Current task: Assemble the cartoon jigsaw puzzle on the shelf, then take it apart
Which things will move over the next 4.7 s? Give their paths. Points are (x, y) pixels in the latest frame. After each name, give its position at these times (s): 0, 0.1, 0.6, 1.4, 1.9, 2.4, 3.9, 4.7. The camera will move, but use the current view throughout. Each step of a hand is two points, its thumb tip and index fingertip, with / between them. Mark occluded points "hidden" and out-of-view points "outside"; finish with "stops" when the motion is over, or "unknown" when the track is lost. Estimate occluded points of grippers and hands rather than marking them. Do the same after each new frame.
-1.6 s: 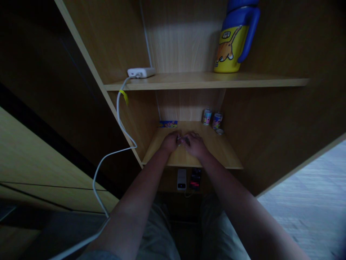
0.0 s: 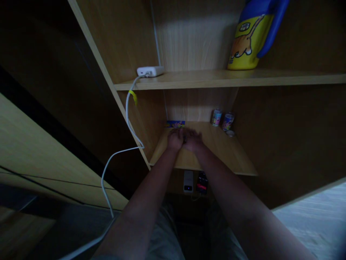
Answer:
colorful cartoon jigsaw puzzle pieces: (184, 137) (183, 138) (183, 138) (183, 139) (183, 139) (184, 140) (186, 139) (199, 142)
left hand: (185, 132)/(183, 130) (184, 132)/(181, 130) (184, 132)/(182, 130) (182, 132)/(179, 130) (182, 132)/(179, 131) (184, 132)/(181, 130) (187, 133)/(185, 132) (204, 151)/(199, 133)
right hand: (181, 142)/(184, 133) (181, 141)/(183, 133) (180, 141)/(182, 135) (181, 140)/(183, 136) (181, 141)/(183, 135) (182, 141)/(183, 136) (186, 133)/(189, 130) (204, 124)/(207, 123)

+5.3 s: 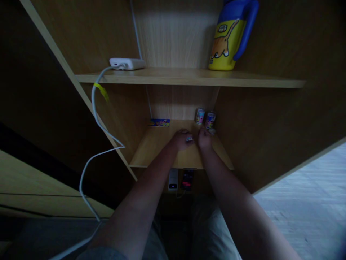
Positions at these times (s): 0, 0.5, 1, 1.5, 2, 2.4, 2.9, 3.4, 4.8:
colorful cartoon jigsaw puzzle pieces: (190, 139) (188, 139) (184, 137) (178, 138) (175, 136) (179, 138) (181, 138) (181, 138) (175, 139)
left hand: (194, 142)/(193, 138) (191, 141)/(189, 137) (186, 133)/(184, 131) (177, 125)/(175, 125) (171, 122)/(172, 125) (175, 123)/(175, 126) (183, 127)/(181, 131) (184, 127)/(180, 132) (167, 121)/(167, 125)
right hand: (195, 128)/(198, 126) (191, 130)/(195, 128) (184, 136)/(186, 133) (180, 140)/(181, 135) (171, 159)/(173, 137) (174, 147)/(181, 132) (176, 146)/(180, 130) (174, 144)/(175, 134) (171, 143)/(171, 137)

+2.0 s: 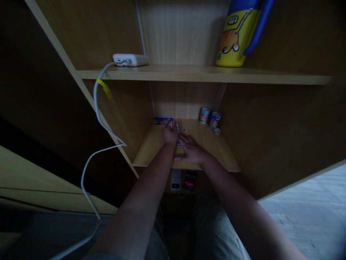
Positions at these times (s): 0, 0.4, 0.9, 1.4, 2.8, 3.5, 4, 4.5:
left hand: (174, 120)/(176, 124) (179, 121)/(178, 125) (187, 126)/(184, 129) (188, 126)/(184, 131) (170, 120)/(171, 123) (172, 116)/(176, 124) (169, 118)/(173, 123) (172, 119)/(176, 123)
right hand: (174, 158)/(176, 136) (177, 146)/(184, 131) (179, 145)/(183, 129) (178, 143)/(179, 133) (174, 142)/(174, 136) (172, 143)/(172, 136) (174, 141)/(174, 135) (175, 140)/(176, 136)

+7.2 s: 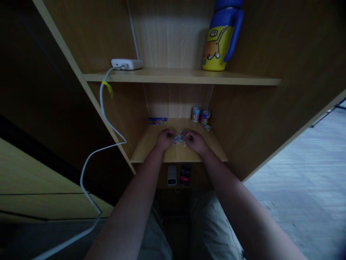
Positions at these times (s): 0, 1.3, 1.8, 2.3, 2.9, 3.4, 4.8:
right hand: (184, 136)/(185, 132) (189, 133)/(191, 130) (194, 133)/(198, 130) (192, 134)/(196, 131) (199, 137)/(203, 133) (197, 142)/(201, 138) (197, 142)/(201, 137)

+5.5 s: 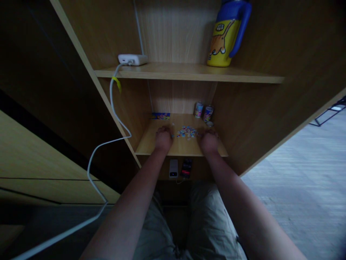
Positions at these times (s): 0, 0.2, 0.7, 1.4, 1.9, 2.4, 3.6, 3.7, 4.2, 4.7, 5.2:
left hand: (173, 134)/(170, 130) (173, 135)/(170, 131) (175, 137)/(180, 136) (179, 138)/(177, 135) (178, 137)/(175, 133) (178, 137)/(175, 134) (179, 137)/(177, 135) (179, 137)/(176, 135) (179, 137)/(181, 135) (181, 138)/(181, 139) (172, 134)/(172, 133)
right hand: (200, 137)/(205, 133) (200, 138)/(205, 134) (197, 137)/(202, 133) (197, 136)/(201, 132) (200, 137)/(204, 134) (199, 137)/(203, 133) (200, 136)/(205, 133) (200, 136)/(205, 133) (195, 135)/(196, 135) (196, 137)/(196, 136) (198, 137)/(200, 133)

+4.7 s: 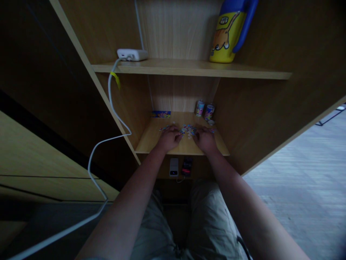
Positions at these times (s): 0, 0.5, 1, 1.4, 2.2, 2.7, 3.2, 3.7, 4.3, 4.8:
left hand: (181, 137)/(181, 137) (173, 133)/(173, 131) (179, 135)/(179, 134) (176, 134)/(173, 131) (181, 138)/(181, 139) (176, 133)/(176, 133) (181, 139)/(181, 138) (179, 135)/(178, 135) (185, 142)/(184, 138) (182, 137)/(181, 139)
right hand: (197, 135)/(196, 135) (199, 135)/(200, 131) (194, 136)/(193, 136) (197, 136)/(201, 131) (188, 140)/(184, 136) (189, 138)/(187, 134) (189, 137)/(192, 137) (194, 134)/(198, 134) (191, 136)/(192, 136) (192, 136)/(194, 134)

